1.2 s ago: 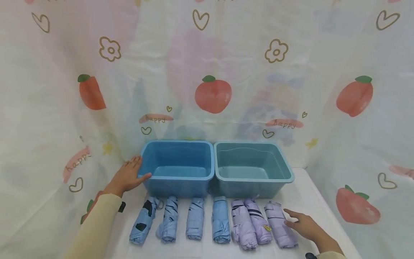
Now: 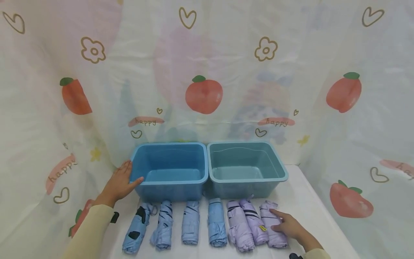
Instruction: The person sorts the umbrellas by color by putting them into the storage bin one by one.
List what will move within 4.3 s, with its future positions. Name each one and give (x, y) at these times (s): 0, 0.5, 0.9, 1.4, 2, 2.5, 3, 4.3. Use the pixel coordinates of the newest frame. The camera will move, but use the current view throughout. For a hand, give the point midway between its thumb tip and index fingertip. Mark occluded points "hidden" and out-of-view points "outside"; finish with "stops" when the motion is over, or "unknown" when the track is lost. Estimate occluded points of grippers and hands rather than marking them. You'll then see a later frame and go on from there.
light purple folded umbrella: (274, 224) (278, 222) (287, 215) (286, 185) (263, 161) (253, 165) (246, 168) (228, 174)
right hand: (277, 217) (281, 214) (289, 206) (289, 179) (266, 155) (256, 163) (251, 165) (232, 174)

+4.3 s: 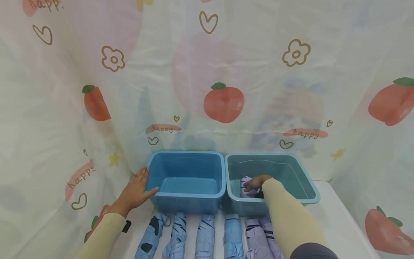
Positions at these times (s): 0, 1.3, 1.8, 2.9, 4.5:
light purple folded umbrella: (248, 189) (238, 188) stops
purple folded umbrella with black stripes and yellow mark: (271, 238) (271, 238) (271, 238) (276, 245) (307, 194)
right hand: (251, 187) (260, 170) (289, 186) (280, 242) (315, 192)

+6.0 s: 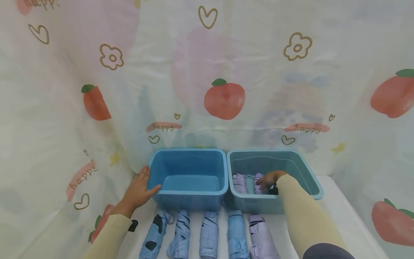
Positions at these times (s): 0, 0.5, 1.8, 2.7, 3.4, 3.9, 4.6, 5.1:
pale purple folded umbrella with black band: (262, 239) (262, 239) (262, 239) (262, 239) (265, 243) (263, 243) (278, 238) (303, 199)
right hand: (265, 186) (255, 185) (272, 168) (287, 214) (271, 231) (263, 236) (278, 234) (302, 197)

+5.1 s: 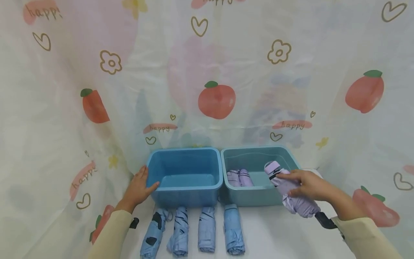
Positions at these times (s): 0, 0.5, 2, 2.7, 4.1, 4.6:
pale purple folded umbrella with black band: (291, 189) (283, 166) (260, 178) stops
right hand: (289, 185) (281, 160) (267, 179) (260, 176) (269, 162) (286, 165)

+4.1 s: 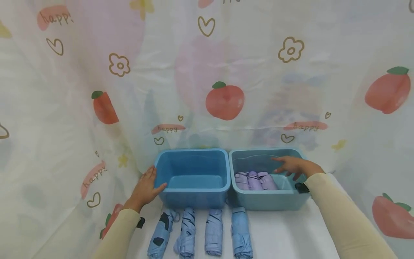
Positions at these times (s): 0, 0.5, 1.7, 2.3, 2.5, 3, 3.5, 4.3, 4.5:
left hand: (169, 176) (169, 176) (169, 176) (158, 213) (164, 224) (171, 230) (176, 234) (174, 239) (171, 238)
right hand: (280, 165) (297, 169) unknown

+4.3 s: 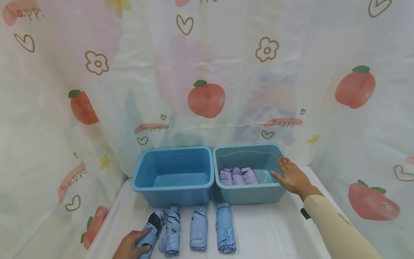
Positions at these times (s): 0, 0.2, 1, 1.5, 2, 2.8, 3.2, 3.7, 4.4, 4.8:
blue folded umbrella with black patches: (149, 235) (145, 235) (121, 191) (149, 163) (165, 168) (178, 177) (181, 179) (184, 180) (200, 179) (200, 178)
left hand: (159, 238) (156, 237) (132, 194) (159, 165) (176, 168) (189, 175) (189, 178) (190, 183) (210, 177) (210, 178)

